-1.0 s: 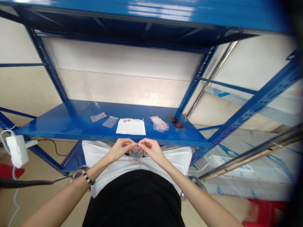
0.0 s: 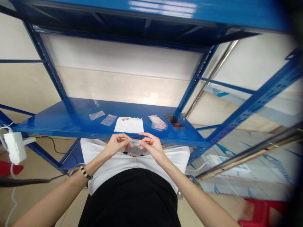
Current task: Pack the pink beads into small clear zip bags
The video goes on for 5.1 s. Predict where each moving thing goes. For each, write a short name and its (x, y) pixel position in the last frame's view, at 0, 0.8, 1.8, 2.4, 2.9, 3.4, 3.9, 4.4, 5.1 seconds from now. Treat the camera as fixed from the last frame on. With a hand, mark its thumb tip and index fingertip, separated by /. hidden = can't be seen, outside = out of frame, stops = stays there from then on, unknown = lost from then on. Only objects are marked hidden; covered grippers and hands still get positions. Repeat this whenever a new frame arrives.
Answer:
small clear zip bag: (135, 148) (136, 147) (135, 149) (134, 149) (135, 147) (134, 148) (139, 146) (171, 116) (157, 123)
left hand: (132, 139)/(131, 142) (134, 139)/(134, 141) (134, 140)/(134, 142) (135, 142)/(134, 144) (134, 139)/(133, 142) (132, 138)/(131, 142) (134, 141)/(131, 146) (127, 132)/(126, 137) (131, 135)/(129, 141)
right hand: (140, 140)/(139, 134) (140, 139)/(138, 138) (137, 142)/(136, 144) (136, 143)/(135, 145) (137, 141)/(138, 144) (139, 141)/(143, 145) (139, 136)/(141, 140) (169, 110)/(170, 113) (151, 108)/(151, 107)

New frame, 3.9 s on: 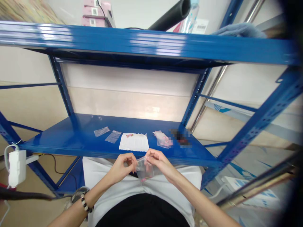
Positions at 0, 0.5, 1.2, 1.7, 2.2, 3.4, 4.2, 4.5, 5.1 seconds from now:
small clear zip bag: (145, 168) (176, 134) (162, 140) hidden hidden hidden hidden hidden hidden
small clear zip bag: (113, 137) (113, 137) (113, 137) (113, 137) (125, 156) hidden hidden hidden hidden
left hand: (140, 162)/(137, 167) (133, 152)/(131, 157) (137, 156)/(134, 162) (137, 166)/(136, 170) (130, 148)/(136, 160) (138, 177)/(142, 176) (140, 187)/(139, 185) (140, 186)/(139, 186) (137, 176)/(135, 177)
right hand: (146, 156)/(148, 162) (173, 128)/(175, 130) (155, 125)/(155, 124) (116, 133)/(118, 132) (130, 142)/(130, 144) (136, 190)/(132, 185) (137, 193)/(140, 194) (138, 192)/(140, 194) (138, 182)/(132, 184)

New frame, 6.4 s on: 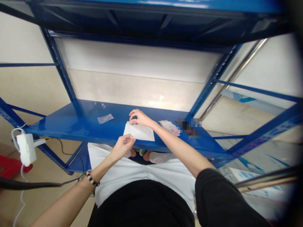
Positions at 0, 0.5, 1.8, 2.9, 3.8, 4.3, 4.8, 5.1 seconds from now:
small clear zip bag: (128, 146) (128, 148) (130, 148) (130, 151) (130, 148) stops
left hand: (136, 138)/(132, 143) (139, 142)/(134, 147) (140, 143)/(135, 146) (141, 146)/(134, 152) (141, 144)/(136, 148) stops
right hand: (131, 121)/(131, 121) (128, 134)/(128, 135) (132, 124)/(131, 122) (132, 142)/(131, 142) (136, 118)/(134, 118) (133, 122)/(132, 123) (133, 122)/(133, 123) (134, 118)/(133, 119)

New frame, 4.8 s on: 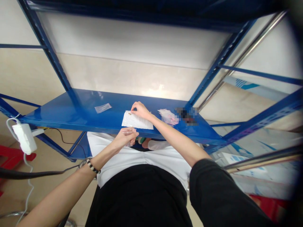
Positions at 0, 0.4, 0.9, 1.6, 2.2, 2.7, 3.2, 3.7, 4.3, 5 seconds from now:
small clear zip bag: (129, 137) (129, 136) (127, 135) (130, 136) (130, 136) (129, 135) (128, 134) (130, 136) (144, 146) (146, 142)
left hand: (139, 132)/(135, 135) (139, 130)/(135, 134) (135, 125)/(134, 131) (136, 127)/(137, 131) (139, 130)/(137, 137) (137, 128)/(135, 134) (137, 125)/(136, 130) (140, 130)/(137, 135) (152, 153)/(154, 152) (145, 149)/(147, 145)
right hand: (132, 111)/(132, 112) (133, 107)/(132, 108) (134, 108)/(133, 108) (136, 114)/(135, 114) (130, 126)/(129, 127) (128, 124)/(128, 128) (130, 112)/(132, 112) (129, 118)/(130, 119) (148, 141)/(148, 144) (153, 136)/(151, 136)

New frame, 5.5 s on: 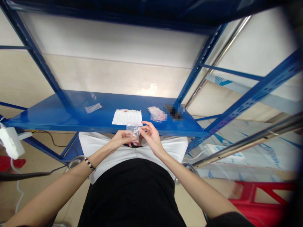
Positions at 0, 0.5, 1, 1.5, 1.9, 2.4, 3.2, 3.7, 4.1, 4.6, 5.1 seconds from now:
small clear zip bag: (134, 133) (129, 132) (131, 133) (134, 137) (134, 136) (135, 137) (135, 141) (134, 142) (134, 142) (131, 140) (144, 129)
left hand: (137, 139)/(137, 138) (132, 132)/(133, 134) (129, 128)/(131, 131) (131, 130)/(131, 133) (130, 129)/(130, 134) (130, 129)/(130, 134) (133, 134)/(132, 137) (133, 135)/(132, 137) (134, 136)/(134, 140) (130, 132)/(129, 137) (127, 126)/(128, 134)
right hand: (140, 130)/(142, 122) (135, 138)/(136, 140) (137, 133)/(134, 135) (140, 130)/(138, 135) (140, 130)/(137, 136) (141, 130)/(139, 137) (137, 135)/(137, 141) (136, 136)/(136, 141) (136, 137)/(136, 141) (138, 135)/(139, 140) (151, 121)/(151, 126)

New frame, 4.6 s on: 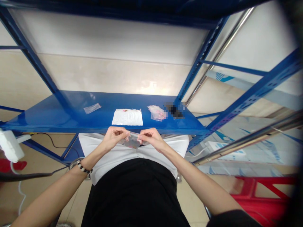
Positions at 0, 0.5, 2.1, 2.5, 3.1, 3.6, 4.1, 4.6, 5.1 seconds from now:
small clear zip bag: (132, 140) (145, 128) hidden hidden hidden hidden hidden hidden hidden
small clear zip bag: (92, 108) (92, 108) (88, 104) (115, 136) hidden hidden hidden hidden hidden
left hand: (130, 132)/(129, 137) (127, 126)/(129, 134) (128, 136)/(129, 140) unknown
right hand: (139, 135)/(140, 140) (151, 120)/(152, 126) (97, 102)/(98, 103) (120, 135)/(120, 137) (134, 138)/(128, 137) (135, 141)/(127, 140) (133, 150)/(128, 144) (133, 152)/(129, 148) (132, 154)/(130, 154)

